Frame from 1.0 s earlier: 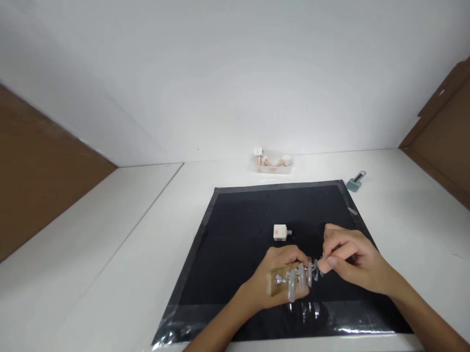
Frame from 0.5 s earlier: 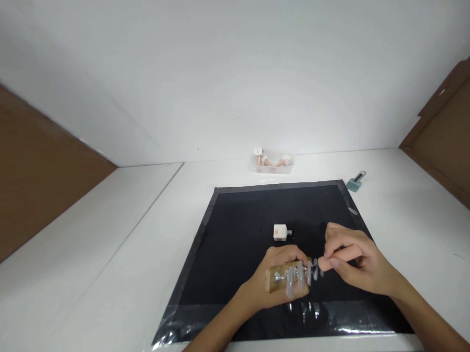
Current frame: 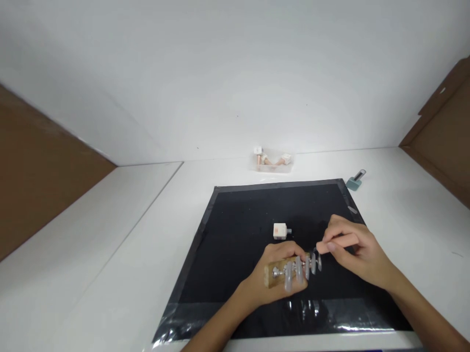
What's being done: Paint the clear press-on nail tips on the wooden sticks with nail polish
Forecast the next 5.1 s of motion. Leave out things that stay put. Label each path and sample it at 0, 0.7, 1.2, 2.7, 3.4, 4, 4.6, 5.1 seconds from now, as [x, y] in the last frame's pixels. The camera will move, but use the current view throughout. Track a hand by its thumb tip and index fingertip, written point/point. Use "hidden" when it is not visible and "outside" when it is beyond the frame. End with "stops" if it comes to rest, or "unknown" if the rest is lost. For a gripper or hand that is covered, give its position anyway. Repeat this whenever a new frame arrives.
wooden stand with clear nail tips: [289, 270] [286, 266] [286, 267] [286, 255] stops
peach nail polish brush cap: [336, 243] [340, 252] [338, 246] [333, 245] [334, 246] [339, 244] [341, 249] [335, 248]
clear nail tip on metal peg: [314, 263] [311, 260] [311, 261] [302, 253] stops
left hand: [305, 281]/[305, 267] [300, 272]/[301, 266] [299, 273]/[302, 265] [305, 259]/[293, 260] stops
right hand: [325, 240]/[326, 254] [330, 253]/[329, 261] [328, 245]/[324, 255] [334, 249]/[321, 245] [332, 247]/[321, 249] [334, 246]/[325, 249] [336, 252]/[327, 253] [335, 257]/[323, 251]

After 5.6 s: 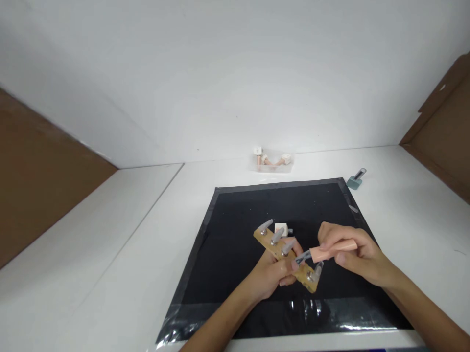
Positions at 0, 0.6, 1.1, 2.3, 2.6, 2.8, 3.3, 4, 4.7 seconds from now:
peach nail polish brush cap: [332, 250] [332, 252] [336, 251] [334, 244] stops
right hand: [335, 255]/[321, 257] [329, 258]/[319, 261] [335, 258]/[325, 259] [333, 240]/[321, 247] [332, 238]/[319, 247] [333, 234]/[320, 245] [334, 241]/[321, 249] [339, 236]/[326, 244] [334, 236]/[322, 246]

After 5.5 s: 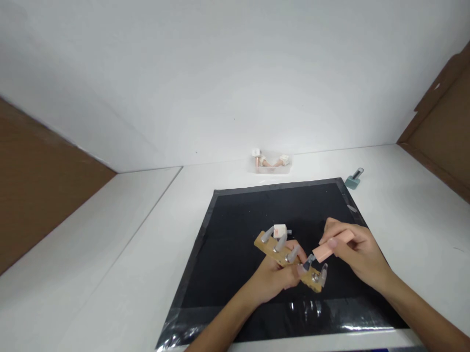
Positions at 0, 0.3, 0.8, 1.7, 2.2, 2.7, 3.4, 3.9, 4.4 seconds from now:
peach nail polish brush cap: [332, 245] [333, 246] [332, 246] [340, 243] [340, 241] [340, 244] [335, 250] [336, 250] [342, 250]
clear nail tip on metal peg: [308, 262] [308, 262] [307, 262] [300, 262] [302, 265] [302, 264] [307, 263] [308, 265] [300, 270]
right hand: [324, 237]/[322, 252] [321, 237]/[324, 252] [321, 237]/[323, 253] [335, 235]/[327, 246] [334, 232]/[328, 244] [337, 237]/[327, 247] [331, 242]/[323, 254] [327, 240]/[325, 254] [338, 240]/[329, 251]

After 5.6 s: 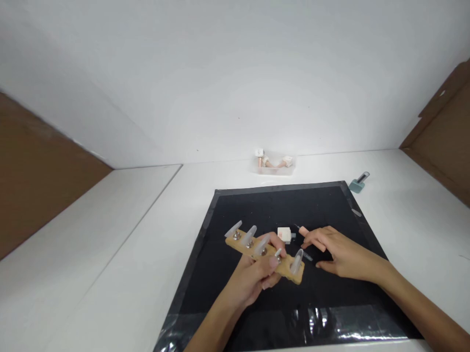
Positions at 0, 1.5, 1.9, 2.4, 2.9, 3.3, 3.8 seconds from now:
wooden stand with clear nail tips: [264, 255] [269, 282] [268, 280] [269, 280] [272, 279] [270, 277] [247, 250]
peach nail polish brush cap: [311, 239] [345, 269] [335, 267] [333, 266] [331, 264] [332, 266] [357, 217]
clear nail tip on metal peg: [307, 256] [298, 289] [291, 288] [290, 289] [289, 288] [291, 283] [258, 238]
left hand: [279, 256]/[278, 257] [295, 281]/[289, 280] [296, 281]/[289, 279] [295, 283]/[289, 280] [295, 283]/[287, 280] [293, 279]/[284, 281] [264, 243]/[263, 241]
right hand: [323, 261]/[304, 251] [308, 292]/[326, 281] [302, 290]/[315, 278] [297, 289]/[311, 274] [295, 292]/[308, 274] [294, 297]/[309, 276] [360, 222]/[341, 226]

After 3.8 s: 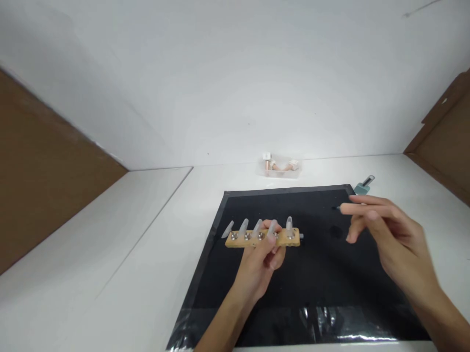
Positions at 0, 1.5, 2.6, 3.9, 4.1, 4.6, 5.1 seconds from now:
wooden stand with clear nail tips: [263, 239] [276, 236] [291, 253] [298, 257] stops
peach nail polish brush cap: [361, 209] [317, 231] [351, 221] [346, 236] [352, 233] [344, 242] [350, 235]
clear nail tip on metal peg: [272, 229] [288, 229] [307, 254] [314, 261] stops
left hand: [279, 231]/[276, 234] [296, 233]/[289, 232] [312, 256]/[301, 257] [316, 266]/[310, 263] stops
right hand: [364, 213]/[347, 218] [312, 227]/[313, 241] [357, 215]/[344, 220] [347, 229]/[340, 238] [357, 229]/[344, 236] [347, 237]/[337, 242] [349, 230]/[342, 237]

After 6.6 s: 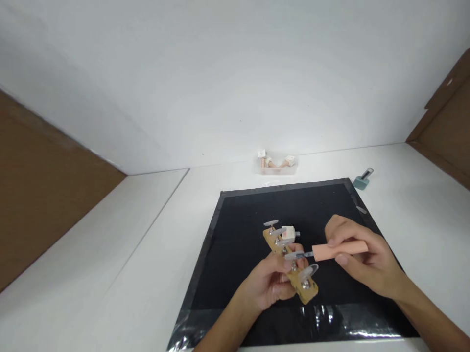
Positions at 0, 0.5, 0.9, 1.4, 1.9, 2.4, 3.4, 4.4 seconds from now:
wooden stand with clear nail tips: [290, 263] [290, 262] [289, 263] [289, 266] [291, 272] [295, 272] [294, 269] [293, 262]
clear nail tip on metal peg: [294, 255] [293, 253] [293, 253] [296, 260] [300, 270] [306, 270] [305, 267] [300, 254]
left hand: [291, 270]/[296, 257] [291, 267]/[297, 255] [290, 268]/[297, 252] [293, 274]/[297, 266] [303, 282]/[300, 276] [309, 283]/[303, 275] [308, 278]/[304, 273] [300, 267]/[301, 259]
right hand: [334, 252]/[330, 254] [330, 255]/[330, 260] [335, 253]/[332, 259] [341, 249]/[338, 252] [342, 248]/[337, 255] [340, 252]/[335, 258] [332, 253]/[333, 261] [331, 258]/[329, 263]

